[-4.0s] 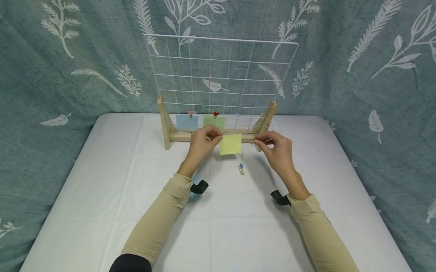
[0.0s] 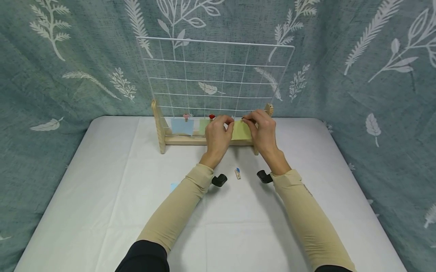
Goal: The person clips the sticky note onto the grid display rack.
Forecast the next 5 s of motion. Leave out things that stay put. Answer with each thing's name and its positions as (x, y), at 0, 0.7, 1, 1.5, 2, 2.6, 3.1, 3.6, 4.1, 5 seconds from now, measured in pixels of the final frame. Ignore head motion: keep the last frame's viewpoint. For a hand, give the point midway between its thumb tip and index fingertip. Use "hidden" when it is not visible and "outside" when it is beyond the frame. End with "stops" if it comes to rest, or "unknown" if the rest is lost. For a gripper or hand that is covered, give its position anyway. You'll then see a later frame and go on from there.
left hand: (238, 122) (237, 122) (235, 122) (231, 124) (229, 127) (224, 134) (219, 139) (211, 148) (203, 153) (188, 160)
right hand: (248, 119) (248, 119) (249, 120) (253, 122) (253, 129) (252, 139) (252, 144) (249, 149) (248, 154) (247, 158)

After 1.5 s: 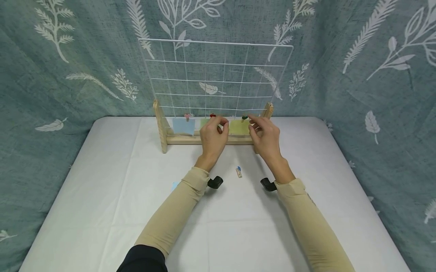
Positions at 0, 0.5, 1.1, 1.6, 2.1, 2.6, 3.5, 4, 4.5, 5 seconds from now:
left hand: (232, 123) (230, 126) (225, 133) (220, 138) (212, 147) (204, 152) (190, 159) (183, 163) (179, 172) (181, 180)
right hand: (254, 121) (253, 128) (253, 137) (252, 143) (249, 148) (249, 152) (248, 156) (246, 162) stops

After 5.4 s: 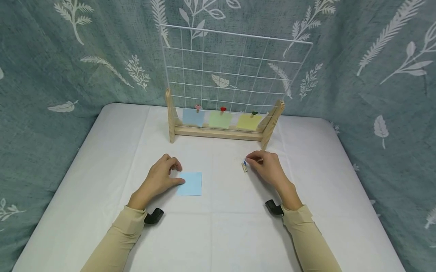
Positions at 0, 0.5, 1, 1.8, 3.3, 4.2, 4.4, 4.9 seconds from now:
blue sticky note: (190, 184) (190, 184) (190, 183) (189, 186) (189, 186) (193, 176) (194, 170) (198, 151)
wooden clip with blue heart: (245, 166) (245, 166) (244, 167) (243, 167) (244, 168) (245, 161) (245, 156) (240, 150)
left hand: (189, 175) (189, 175) (187, 174) (188, 174) (188, 174) (190, 164) (190, 160) (194, 143)
right hand: (251, 158) (252, 159) (247, 161) (245, 163) (248, 166) (250, 158) (250, 153) (246, 147)

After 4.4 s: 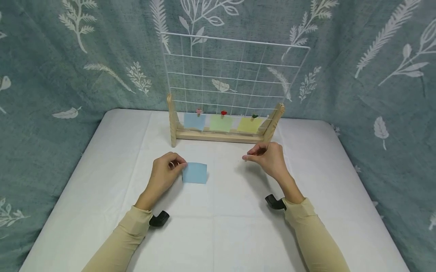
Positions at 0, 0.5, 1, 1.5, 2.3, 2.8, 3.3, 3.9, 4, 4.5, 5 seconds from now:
blue sticky note: (195, 173) (199, 154) (207, 142) (210, 134) (209, 119) (210, 112) (212, 105) (213, 98) (212, 98) (211, 94) (211, 91)
wooden clip with blue heart: (245, 159) (240, 152) (243, 149) (242, 145) (239, 138) (239, 134) (237, 128) (236, 121) (235, 121) (231, 113) (226, 101)
left hand: (192, 163) (195, 146) (204, 135) (206, 128) (204, 113) (206, 106) (207, 99) (207, 92) (208, 91) (207, 87) (206, 83)
right hand: (250, 156) (246, 150) (250, 146) (249, 143) (246, 137) (247, 134) (246, 127) (243, 121) (244, 121) (240, 113) (233, 103)

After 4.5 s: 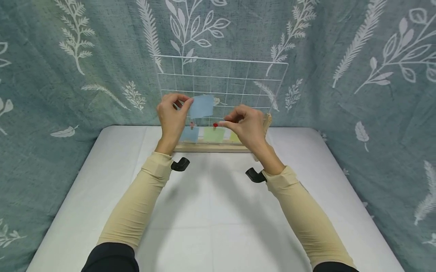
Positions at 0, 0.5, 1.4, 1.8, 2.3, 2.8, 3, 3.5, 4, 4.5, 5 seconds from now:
wooden clip with blue heart: (221, 123) (216, 113) (207, 94) (206, 91) (204, 90) (204, 90) (204, 91) (202, 91) (207, 91) stops
right hand: (229, 123) (222, 114) (213, 93) (212, 90) stops

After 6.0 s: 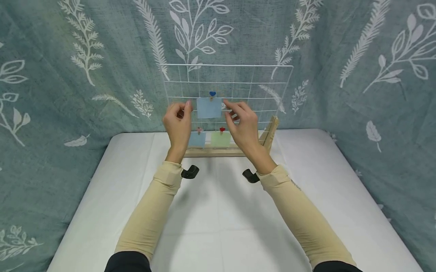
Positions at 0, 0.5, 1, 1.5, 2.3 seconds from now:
left hand: (196, 107) (200, 122) (200, 135) (200, 142) (199, 156)
right hand: (230, 108) (239, 132) (240, 145) (247, 153) (261, 168)

